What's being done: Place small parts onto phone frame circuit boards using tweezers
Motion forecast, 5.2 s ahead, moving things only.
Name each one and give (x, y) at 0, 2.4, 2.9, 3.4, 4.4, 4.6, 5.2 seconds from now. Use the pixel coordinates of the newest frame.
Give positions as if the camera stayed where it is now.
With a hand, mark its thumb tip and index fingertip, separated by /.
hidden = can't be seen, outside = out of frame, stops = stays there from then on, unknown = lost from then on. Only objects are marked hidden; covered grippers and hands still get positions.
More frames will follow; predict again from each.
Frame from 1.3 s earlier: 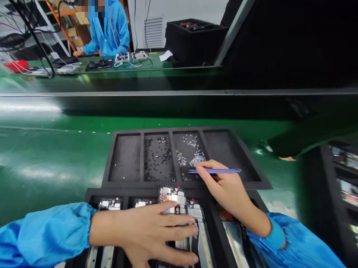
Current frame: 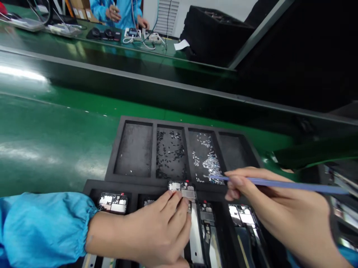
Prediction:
purple tweezers: (274, 184) hidden hidden (296, 187) (210, 161) (210, 160) (205, 172)
phone frame with circuit board: (186, 223) (188, 219) (188, 226) (189, 228) (188, 217) (187, 215) (187, 215)
left hand: outside/(192, 215) (189, 245)/(189, 217) (183, 212)/(184, 195) (182, 213)/(187, 190) (184, 212)/(183, 188) (178, 211)/(176, 187) (177, 208)/(172, 186)

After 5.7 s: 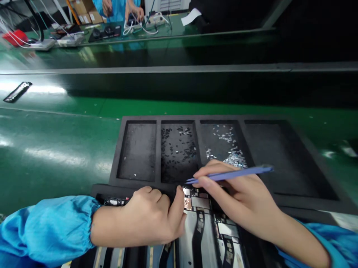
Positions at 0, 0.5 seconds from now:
purple tweezers: (230, 175) (221, 161)
right hand: (200, 177)/(195, 182) (198, 163)/(193, 168)

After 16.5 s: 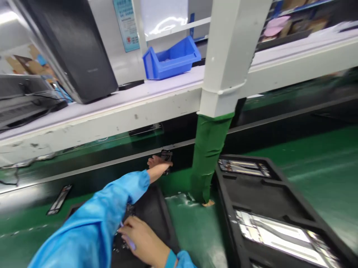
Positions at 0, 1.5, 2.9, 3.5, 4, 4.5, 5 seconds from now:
purple tweezers: hidden (139, 215) (139, 218) (122, 241) (117, 250) (115, 252) (111, 230)
phone frame with circuit board: (166, 159) (136, 174) (136, 181) stops
phone frame with circuit board: (59, 199) (59, 199) hidden outside outside outside outside
left hand: (166, 159)/(159, 158) (141, 171)/(135, 171) unknown

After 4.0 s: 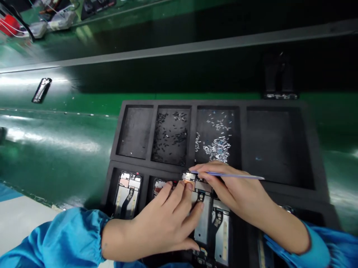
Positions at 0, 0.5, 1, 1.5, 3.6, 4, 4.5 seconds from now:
purple tweezers: (227, 175) (224, 176) (205, 146) (195, 150) hidden (188, 131) (203, 127)
phone frame with circuit board: (196, 208) (194, 205) (192, 204) (192, 198) (187, 196) (185, 194) (187, 200)
left hand: (201, 250)/(200, 203) (206, 242)/(201, 199) (205, 237)/(200, 197) (200, 216)/(201, 198) (199, 216)/(199, 196) (195, 210)/(198, 192) (199, 223)/(197, 195)
right hand: (204, 174)/(193, 173) (201, 173)/(192, 172) (188, 151)/(184, 150) (182, 151)/(175, 147) unknown

